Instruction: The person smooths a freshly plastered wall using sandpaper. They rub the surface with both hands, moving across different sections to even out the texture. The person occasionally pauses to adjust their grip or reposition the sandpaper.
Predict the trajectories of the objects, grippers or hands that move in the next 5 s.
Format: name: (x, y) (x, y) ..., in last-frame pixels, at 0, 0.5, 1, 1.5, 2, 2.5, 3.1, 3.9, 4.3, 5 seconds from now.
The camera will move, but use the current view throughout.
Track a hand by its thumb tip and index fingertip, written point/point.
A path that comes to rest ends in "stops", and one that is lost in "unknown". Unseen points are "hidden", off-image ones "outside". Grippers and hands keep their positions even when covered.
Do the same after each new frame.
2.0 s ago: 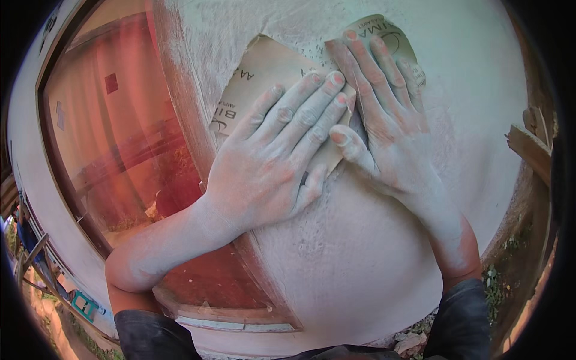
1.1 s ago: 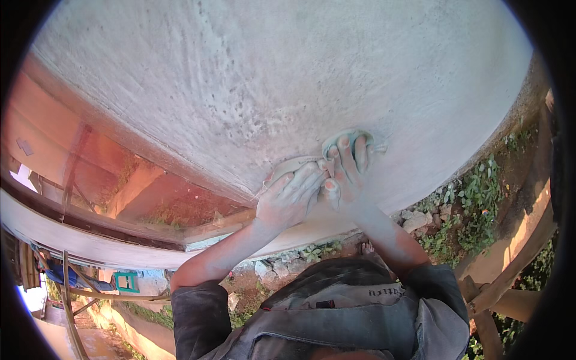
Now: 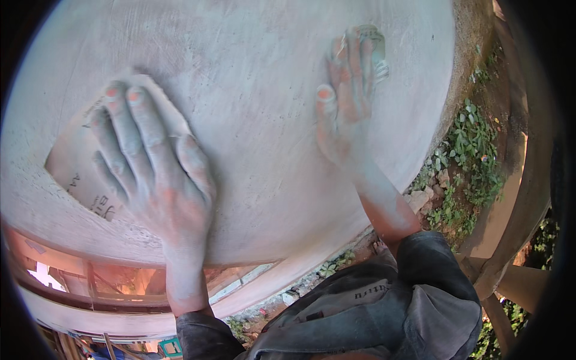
large printed sandpaper sheet: (112, 148) (45, 181) (108, 205) (134, 210) (157, 205) (106, 210) (108, 197) (142, 221) (227, 185) (40, 115)
curled greenish sandpaper sheet: (362, 58) (417, 31) (407, 63) (404, 85) (404, 94) (389, 77) (374, 60) (411, 70) (345, 129) (405, 7)
left hand: (178, 132)/(140, 91) (75, 159)/(41, 121) (154, 190)/(107, 164) (190, 203)/(149, 173) (207, 202)/(160, 173) (136, 202)/(81, 182) (159, 185)/(111, 160) (190, 211)/(137, 197) (255, 191)/(219, 162) (76, 109)/(52, 72)
right hand: (318, 90)/(343, 42) (388, 37)/(408, 13) (384, 67)/(404, 48) (377, 101)/(402, 72) (370, 120)/(398, 94) (345, 142)/(355, 99) (333, 148)/(327, 104) (382, 105)/(393, 71) (329, 153)/(330, 117) (382, 28)/outside

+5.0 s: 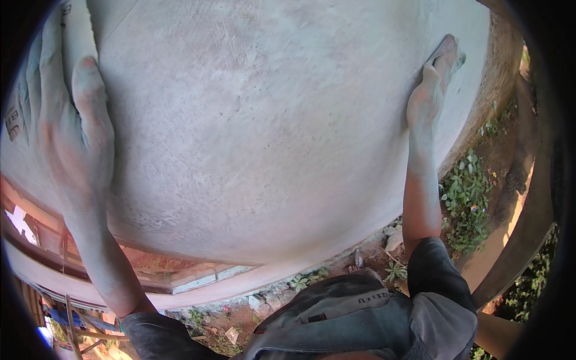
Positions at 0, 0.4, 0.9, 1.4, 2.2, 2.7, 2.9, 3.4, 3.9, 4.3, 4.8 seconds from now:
large printed sandpaper sheet: (56, 63) (110, 79) (234, 234) (253, 239) (190, 225) (195, 225) (229, 248) (263, 226) (177, 200) (259, 189) (258, 217)
curled greenish sandpaper sheet: (446, 59) (406, 93) (349, 209) (356, 207) (311, 192) (286, 206) (353, 203) (368, 196) (423, 146) (378, 181) (349, 204)
left hand: (98, 68)/(82, 18) (155, 118)/(147, 51) (245, 241)/(236, 224) (264, 242)/(265, 228) (233, 230)/(209, 209) (232, 228)/(200, 211) (245, 249)/(226, 237) (272, 231)/(264, 213) (224, 201)/(179, 175) (279, 201)/(271, 176) (267, 223)/(263, 201)
right hand: (420, 74)/(429, 44) (374, 116)/(394, 73) (336, 215)/(351, 196) (339, 215)/(357, 197) (291, 211)/(307, 180) (275, 223)/(286, 196) (330, 213)/(350, 196) (352, 204)/(373, 186) (409, 152)/(425, 135) (362, 191)/(387, 171) (337, 204)/(360, 178)

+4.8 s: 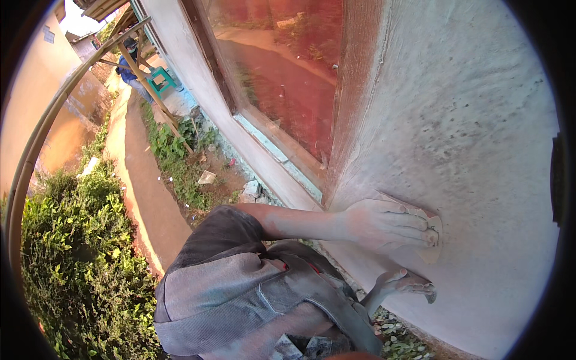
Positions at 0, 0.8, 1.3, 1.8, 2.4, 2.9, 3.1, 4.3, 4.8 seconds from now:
large printed sandpaper sheet: (416, 227) (459, 81) (486, 47) (437, 72) (399, 164) (444, 118) (416, 195) (356, 209) (357, 241)
curled greenish sandpaper sheet: (417, 286) (483, 318) (500, 324) (478, 331) (472, 310) (490, 334) (443, 315) (421, 292) (374, 267)
left hand: (410, 236)/(437, 232) (450, 180)/(474, 108) (483, 136)/(476, 29) (442, 150)/(433, 61) (405, 201)/(414, 156) (440, 185)/(451, 109) (411, 220)/(432, 184) (341, 212)/(358, 216) (335, 248)/(350, 254)
right hand: (414, 275)/(439, 290) (469, 302)/(478, 298) (486, 297)/(500, 303) (472, 310)/(481, 317) (457, 299)/(474, 311) (473, 326)/(482, 337) (432, 297)/(446, 310) (412, 274)/(425, 291) (372, 278)/(378, 267)

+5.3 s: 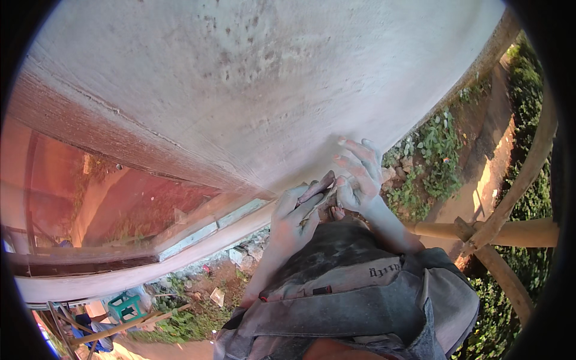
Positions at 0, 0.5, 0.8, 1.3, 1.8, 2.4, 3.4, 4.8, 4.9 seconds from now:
large printed sandpaper sheet: (315, 193) (283, 218) (280, 219) (276, 227) (277, 224) (288, 215) (301, 208) (181, 262) (189, 259)
curled greenish sandpaper sheet: (322, 197) (289, 219) (285, 220) (281, 229) (281, 227) (298, 211) (317, 191) (414, 86) (381, 110)
left hand: (314, 213)/(320, 196) (286, 232)/(290, 219) (285, 233)/(286, 219) (279, 238)/(285, 224) (280, 233)/(288, 218) (288, 227)/(291, 217) (291, 214)/(293, 197) (194, 279)/(159, 301) (218, 269)/(191, 290)
right hand: (340, 174)/(333, 159) (276, 124)/(285, 63) (423, 45)/(448, 30) (427, 21)/(449, 21) (256, 176)/(237, 165) (300, 221)/(291, 209) (325, 201)/(326, 201) (390, 99)/(410, 77) (363, 122)/(382, 95)

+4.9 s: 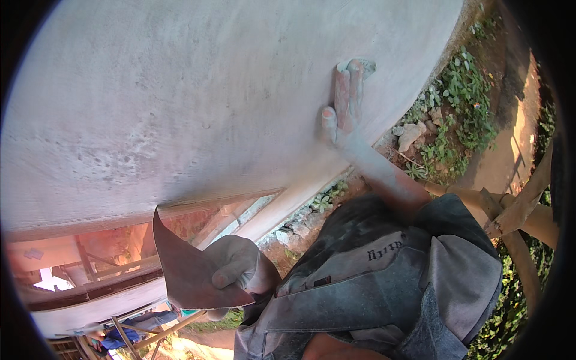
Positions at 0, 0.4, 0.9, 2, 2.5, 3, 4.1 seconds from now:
large printed sandpaper sheet: (191, 270) (200, 268) (138, 216) (194, 170) (207, 178) (225, 164) (192, 187)
curled greenish sandpaper sheet: (353, 83) (403, 35) (415, 30) (393, 34) (390, 52) (361, 78) (355, 122)
left hand: (216, 274)/(193, 293) (233, 226)/(215, 240) (180, 175)/(128, 196) (237, 155)/(170, 177) (269, 159)/(221, 168) (262, 153)/(207, 163) (223, 179)/(158, 194)
right hand: (334, 104)/(351, 64) (376, 57)/(397, 29) (390, 53)/(406, 32) (353, 98)/(379, 55) (364, 95)/(384, 52) (328, 121)/(361, 71) (337, 137)/(361, 112)

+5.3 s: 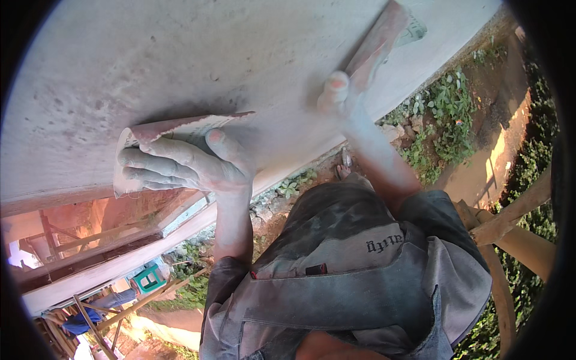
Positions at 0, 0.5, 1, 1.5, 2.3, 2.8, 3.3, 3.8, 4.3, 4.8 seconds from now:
large printed sandpaper sheet: (171, 147) (166, 161) (177, 140) (199, 124) (237, 142) (232, 144) (238, 138) (217, 146) (151, 133) (208, 142)
curled greenish sandpaper sheet: (384, 40) (395, 41) (388, 26) (378, 38) (342, 98) (345, 96) (382, 75) (381, 79) (361, 75) (354, 84)
left hand: (226, 137)/(160, 139) (212, 144)/(146, 161) (232, 126)/(182, 123) (246, 122)/(211, 105) (270, 137)/(246, 120) (262, 142)/(232, 132) (259, 142)/(236, 129) (243, 143)/(209, 132) (188, 134)/(125, 127) (239, 140)/(188, 132)
right hand: (306, 97)/(359, 43) (322, 84)/(374, 37) (315, 92)/(356, 36) (303, 84)/(340, 33) (315, 116)/(344, 77) (318, 115)/(340, 82) (358, 78)/(392, 53) (360, 85)/(392, 60) (312, 100)/(355, 57) (315, 103)/(350, 65)

